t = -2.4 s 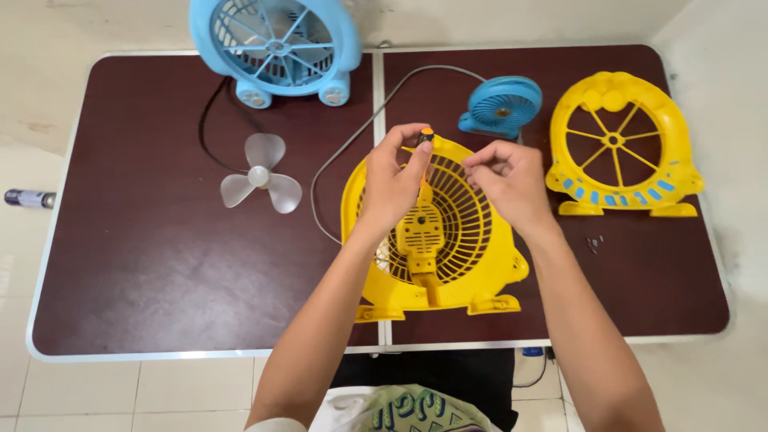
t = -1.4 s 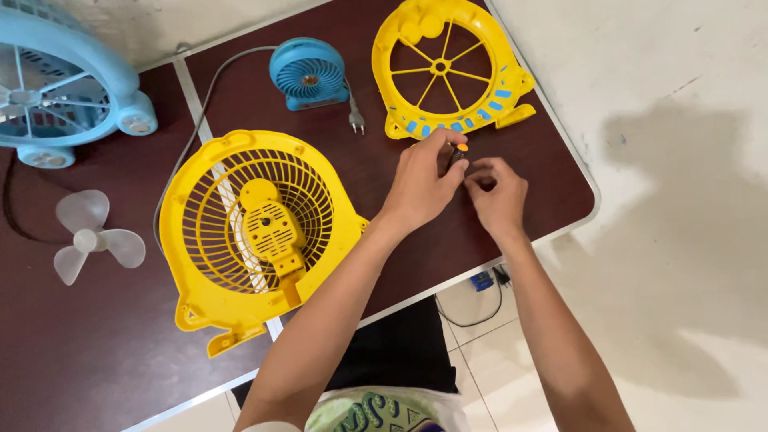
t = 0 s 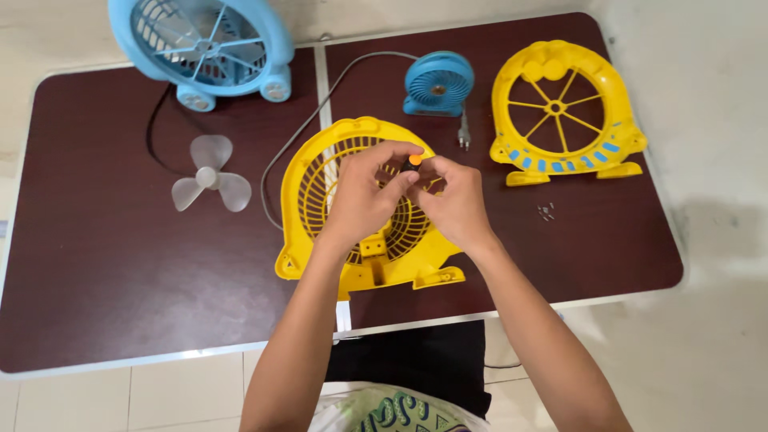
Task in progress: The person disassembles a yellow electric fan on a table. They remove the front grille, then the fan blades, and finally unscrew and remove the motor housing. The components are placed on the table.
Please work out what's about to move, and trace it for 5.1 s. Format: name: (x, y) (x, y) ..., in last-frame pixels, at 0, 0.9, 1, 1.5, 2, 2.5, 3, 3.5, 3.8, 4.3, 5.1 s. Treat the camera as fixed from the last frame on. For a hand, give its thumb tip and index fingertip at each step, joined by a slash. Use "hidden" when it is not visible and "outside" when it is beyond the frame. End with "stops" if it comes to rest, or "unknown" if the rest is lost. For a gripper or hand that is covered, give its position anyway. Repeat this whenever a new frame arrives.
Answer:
black and orange screwdriver: (412, 166) (385, 185) (385, 184) (387, 182) (381, 182) (385, 179) (390, 184) (389, 180) (390, 180) (389, 181) (384, 183)
left hand: (416, 174)/(419, 151) (377, 190)/(394, 172) (375, 191)/(391, 173) (382, 190)/(391, 171) (389, 190)/(377, 174) (382, 183)/(390, 159) (404, 190)/(380, 179) (384, 182)/(393, 160) (391, 184)/(390, 169) (396, 186)/(384, 169) (397, 189)/(375, 176)
right hand: (407, 184)/(413, 175) (384, 199)/(393, 186) (385, 199)/(396, 187) (389, 196)/(396, 187) (392, 196)/(390, 185) (385, 193)/(389, 183) (394, 197)/(398, 186) stops

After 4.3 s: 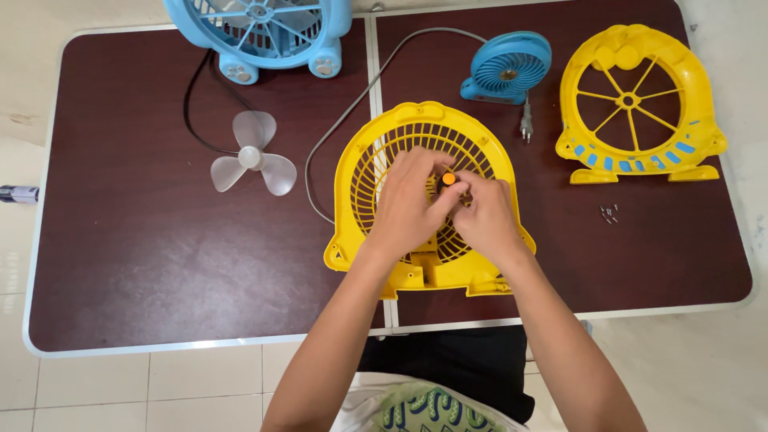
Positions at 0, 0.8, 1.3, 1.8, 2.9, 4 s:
left hand: (458, 189)/(447, 170) (459, 193)/(437, 177) (453, 194)/(463, 173) (465, 190)/(442, 170) (435, 193)/(465, 167) (460, 190)/(445, 172)

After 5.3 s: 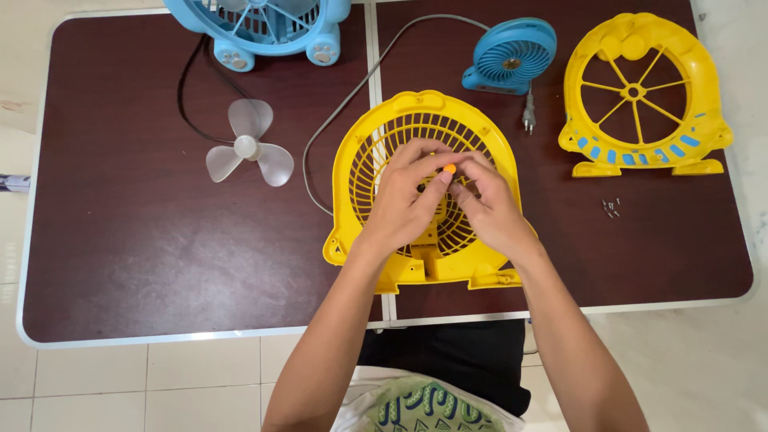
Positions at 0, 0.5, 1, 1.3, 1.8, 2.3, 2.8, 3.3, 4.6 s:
black and orange screwdriver: (448, 173) (447, 177) (446, 176) (446, 175) (442, 170) (420, 163) (416, 172) (416, 175) (414, 181)
left hand: (448, 179)/(459, 155) (466, 190)/(446, 162) (454, 188)/(444, 166) (454, 192)/(442, 160) (442, 182)/(445, 158) (419, 176)/(424, 146) (413, 185)/(417, 156) (414, 188)/(419, 160) (424, 191)/(409, 173)
right hand: (450, 188)/(440, 165) (451, 195)/(449, 170) (444, 193)/(447, 169) (444, 191)/(447, 172) (443, 186)/(439, 168) (421, 182)/(426, 172) (417, 188)/(420, 174) (417, 189)/(420, 178) (419, 197)/(420, 181)

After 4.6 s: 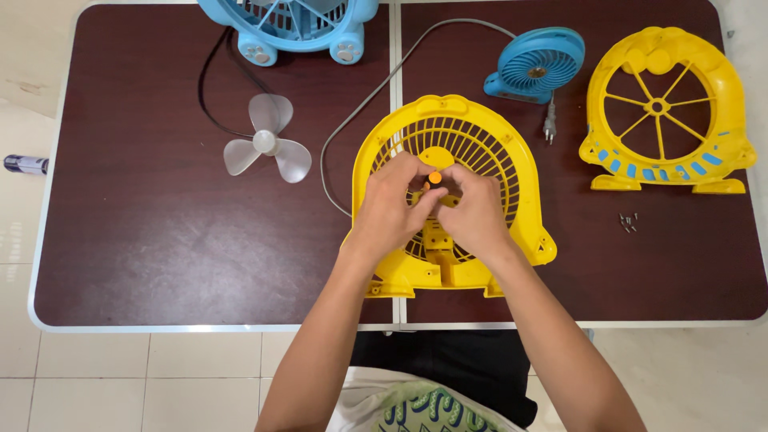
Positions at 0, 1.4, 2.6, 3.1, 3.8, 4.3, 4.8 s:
left hand: (444, 192)/(430, 172) (452, 187)/(430, 171) (436, 175)/(446, 157) (437, 172)/(434, 151) (445, 187)/(434, 161) (438, 181)/(450, 159) (437, 183)/(442, 152)

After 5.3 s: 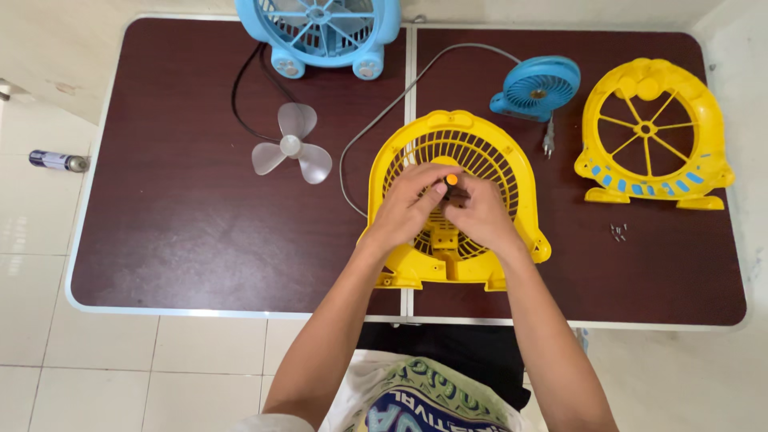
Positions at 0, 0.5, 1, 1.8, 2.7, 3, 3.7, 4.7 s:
left hand: (442, 186)/(457, 169) (451, 197)/(437, 180) (452, 193)/(437, 177) (447, 191)/(446, 172) (453, 198)/(439, 179) (450, 197)/(443, 173) (452, 197)/(434, 176) (451, 200)/(435, 180)

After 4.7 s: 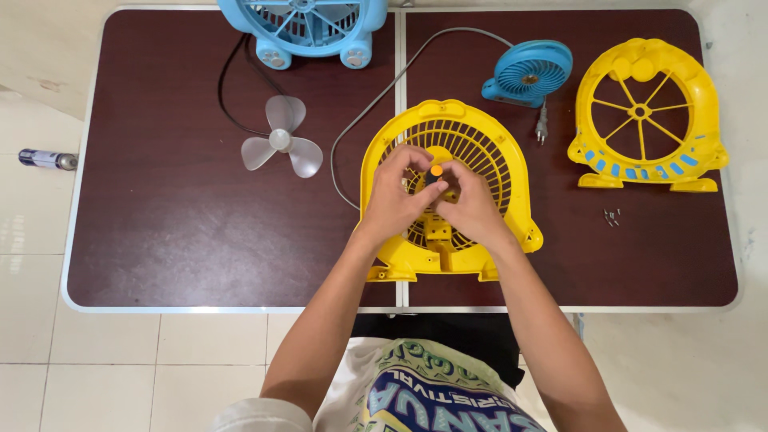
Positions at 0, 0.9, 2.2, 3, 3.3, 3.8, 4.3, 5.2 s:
black and orange screwdriver: (434, 175) (439, 169) (431, 174) (440, 186) (437, 186) (432, 195) (433, 196) (451, 191)
yellow fan rear grille with motor housing: (445, 194) (445, 194) (445, 194) (444, 188) (442, 173) stops
left hand: (443, 186)/(427, 166) (433, 181)/(440, 154) (443, 184)/(428, 162) (443, 198)/(447, 171) (437, 198)/(444, 173) (428, 203)/(445, 185) (444, 209)/(428, 188) (451, 204)/(462, 181)
right hand: (435, 196)/(434, 178) (435, 187)/(434, 180) (434, 198)/(433, 177) (458, 217)/(445, 171) (456, 208)/(441, 160) (451, 203)/(443, 169) (449, 211)/(448, 192) (455, 211)/(458, 192)

